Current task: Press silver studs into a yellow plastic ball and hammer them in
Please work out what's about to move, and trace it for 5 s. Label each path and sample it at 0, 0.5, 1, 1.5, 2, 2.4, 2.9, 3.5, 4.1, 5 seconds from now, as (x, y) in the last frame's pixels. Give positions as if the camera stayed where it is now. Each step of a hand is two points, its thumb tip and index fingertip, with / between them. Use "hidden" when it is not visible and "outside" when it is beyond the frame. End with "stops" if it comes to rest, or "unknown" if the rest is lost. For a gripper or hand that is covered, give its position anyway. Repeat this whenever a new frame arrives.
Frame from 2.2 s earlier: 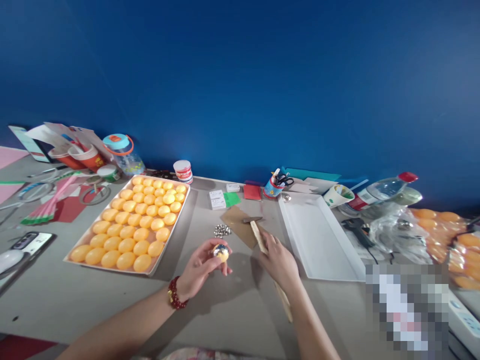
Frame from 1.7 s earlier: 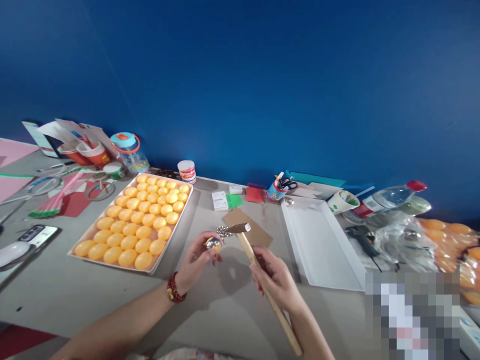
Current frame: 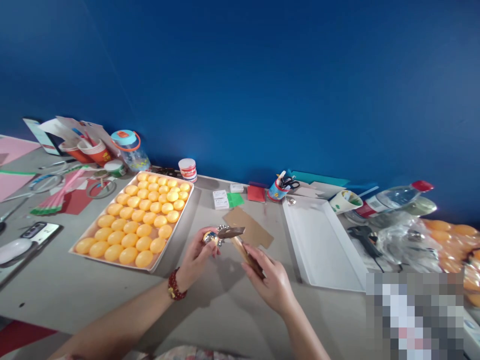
yellow ball with silver studs: (211, 239) (210, 239) (211, 240) (211, 240) (212, 239) (213, 240) (213, 240) (215, 240) (222, 247) (231, 260)
wooden-handled hammer: (259, 274) (258, 275) (259, 275) (259, 275) (259, 275) (260, 276) (260, 275) (266, 260) (270, 258) (274, 264)
left hand: (214, 240)/(217, 232) (214, 240)/(217, 233) (215, 241)/(218, 233) (215, 241)/(219, 233) (215, 241)/(219, 233) (215, 241)/(219, 233) (215, 240)/(219, 233) (215, 244)/(220, 233) (218, 253)/(226, 239) (223, 255)/(233, 252)
right hand: (248, 263)/(242, 246) (245, 265)/(237, 248) (245, 264)/(238, 247) (246, 264)/(240, 247) (246, 263)/(240, 246) (245, 263)/(239, 246) (246, 263)/(240, 245) (257, 249)/(255, 233) (257, 246)/(254, 232) (229, 267)/(228, 251)

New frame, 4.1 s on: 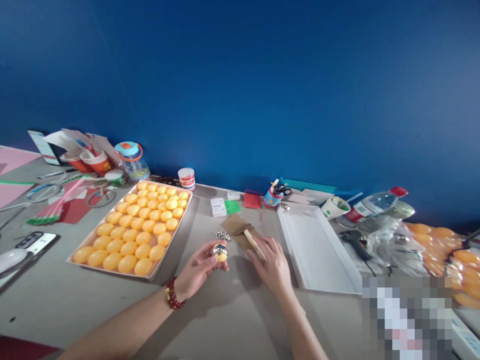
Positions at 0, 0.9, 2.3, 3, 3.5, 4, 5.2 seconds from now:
yellow ball with silver studs: (221, 252) (229, 265) (232, 276) (233, 278) (234, 278) (230, 271) (227, 266)
left hand: (217, 258)/(224, 244) (222, 259)/(231, 257) (228, 270)/(234, 270) (232, 274)/(239, 271) (231, 274)/(237, 272) (226, 263)/(233, 268) (226, 267)/(228, 262)
right hand: (254, 251)/(251, 237) (228, 272)/(227, 256) (224, 280)/(224, 273) (214, 289)/(222, 273) (218, 283)/(224, 276) (219, 283)/(221, 259) (224, 277)/(227, 258)

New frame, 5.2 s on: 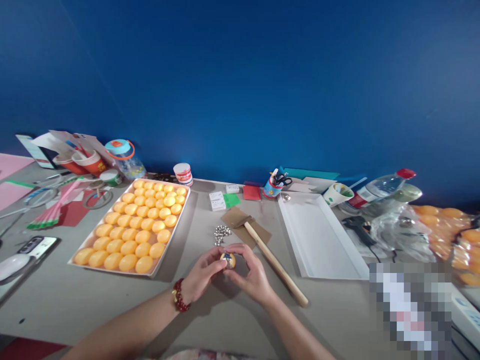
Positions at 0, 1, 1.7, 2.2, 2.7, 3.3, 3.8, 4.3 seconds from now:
yellow ball with silver studs: (228, 260) (212, 241) (209, 238) (210, 240) (211, 240) (223, 248) (224, 252) (224, 253)
small silver stud: hidden hidden hidden hidden (225, 250) (231, 258) stops
left hand: (226, 261)/(229, 256) (211, 241)/(216, 237) (208, 239)/(213, 234) (209, 239)/(214, 236) (209, 240)/(214, 237) (220, 254)/(224, 237) (225, 257)/(228, 242) (225, 259)/(228, 244)
right hand: (225, 271)/(227, 252) (226, 265)/(220, 246) (235, 253)/(225, 245) (235, 254)/(223, 245) (232, 254)/(223, 255) (236, 259)/(235, 260) stops

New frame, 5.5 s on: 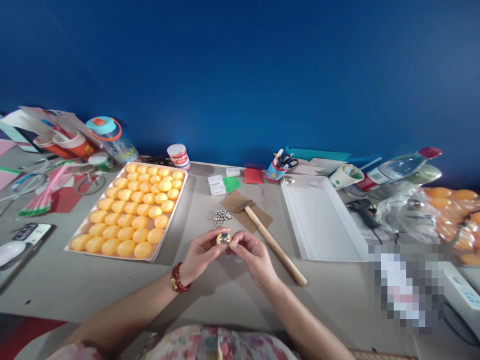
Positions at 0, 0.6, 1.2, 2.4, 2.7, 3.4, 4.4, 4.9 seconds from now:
yellow ball with silver studs: (223, 240) (224, 240) (224, 241) (219, 232) (216, 229) (213, 234) (209, 229) (209, 230)
wooden-handled hammer: (271, 241) (271, 241) (271, 241) (272, 241) (271, 237) (258, 247) (261, 251) (262, 251)
left hand: (225, 246)/(228, 232) (225, 246)/(228, 232) (226, 248)/(229, 233) (217, 236)/(222, 224) (214, 231)/(220, 221) (218, 237)/(221, 227) (217, 232)/(215, 221) (218, 232)/(215, 221)
right hand: (232, 243)/(234, 247) (232, 244)/(234, 247) (232, 245)/(234, 248) (265, 231)/(261, 227) (262, 227)/(258, 221) (246, 235)/(245, 232) (247, 247)/(241, 242) (247, 246)/(241, 241)

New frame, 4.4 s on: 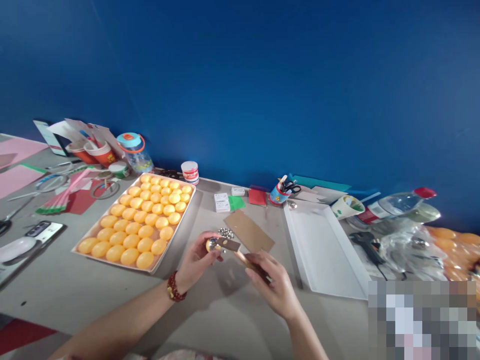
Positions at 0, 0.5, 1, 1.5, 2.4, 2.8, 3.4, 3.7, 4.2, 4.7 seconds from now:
yellow ball with silver studs: (212, 245) (213, 246) (214, 247) (214, 245) (216, 245) (225, 265) (221, 273) (225, 266) (228, 268) (227, 263)
wooden-handled hammer: (263, 274) (263, 274) (261, 274) (261, 273) (273, 264) (272, 268) stops
left hand: (220, 249)/(219, 238) (221, 250)/(219, 238) (221, 253)/(219, 239) (221, 251)/(221, 237) (210, 240)/(225, 243) (221, 264)/(232, 258) (223, 258)/(225, 264) (222, 254)/(230, 262) (226, 257)/(235, 257) (230, 268)/(233, 258)
right hand: (248, 268)/(243, 262) (249, 267)/(243, 261) (248, 265)/(243, 259) (247, 266)/(242, 260) (264, 248)/(260, 239) (229, 275)/(234, 250) (213, 282)/(217, 266) (221, 273)/(222, 258) (225, 272)/(225, 255) (225, 270)/(224, 252)

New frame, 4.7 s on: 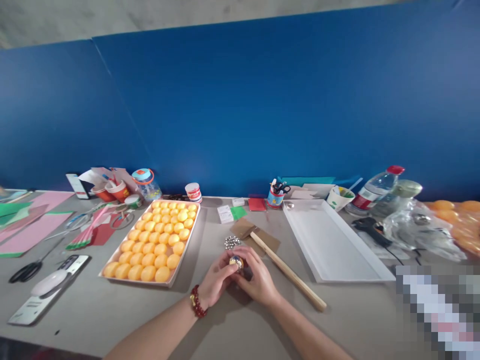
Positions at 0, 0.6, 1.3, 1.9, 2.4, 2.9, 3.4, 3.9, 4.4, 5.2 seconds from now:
yellow ball with silver studs: (236, 264) (237, 267) (239, 265) (217, 252) (226, 259) (228, 258) (231, 262) (232, 262) (231, 264) (230, 265)
small silver stud: hidden hidden hidden hidden (240, 261) (241, 257) (244, 257) (243, 258) (236, 270) (234, 271)
left hand: (239, 266)/(241, 258) (242, 275)/(244, 258) (239, 275)/(239, 252) (214, 245)/(220, 244) (222, 252)/(229, 252) (226, 256)/(231, 250) (230, 260)/(237, 255) (229, 261)/(235, 251) (227, 261)/(236, 257) (227, 263)/(236, 258)
right hand: (236, 273)/(232, 255) (243, 271)/(238, 253) (241, 272)/(241, 256) (243, 264)/(235, 256) (242, 265)/(237, 267) (245, 256)/(244, 255) (247, 257)/(244, 255) (246, 258)/(247, 263) (238, 271)/(239, 277) (235, 273)/(237, 278)

